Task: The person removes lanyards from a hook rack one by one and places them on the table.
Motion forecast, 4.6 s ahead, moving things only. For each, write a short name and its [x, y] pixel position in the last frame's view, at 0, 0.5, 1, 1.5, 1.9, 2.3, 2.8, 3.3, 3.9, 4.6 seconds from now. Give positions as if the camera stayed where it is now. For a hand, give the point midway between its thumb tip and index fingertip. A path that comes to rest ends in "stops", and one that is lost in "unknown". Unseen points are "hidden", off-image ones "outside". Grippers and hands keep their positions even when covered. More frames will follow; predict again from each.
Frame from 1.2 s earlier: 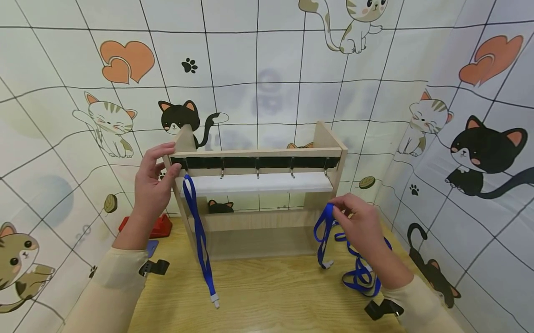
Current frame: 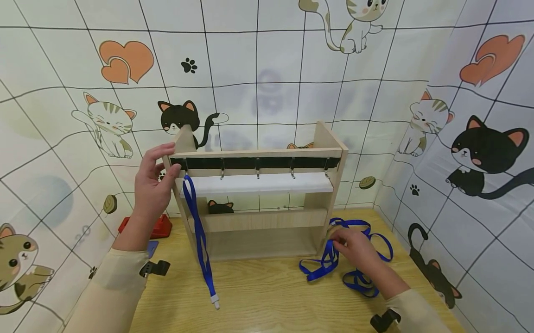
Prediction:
blue lanyard: [323, 263] [321, 269] [320, 267] [314, 271] stops
right hand: [335, 243] [330, 251] [332, 250] [311, 243] [261, 230] [220, 222] [200, 213] [193, 213] [191, 210] [198, 211]

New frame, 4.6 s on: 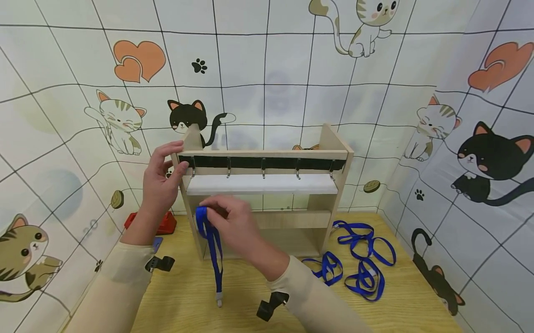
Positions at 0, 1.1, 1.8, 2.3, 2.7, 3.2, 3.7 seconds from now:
blue lanyard: [211, 243] [280, 225] [273, 234] [271, 251] [274, 265] [276, 276] [276, 277]
right hand: [205, 208] [281, 195] [278, 208] [279, 226] [282, 245] [284, 260] [285, 266]

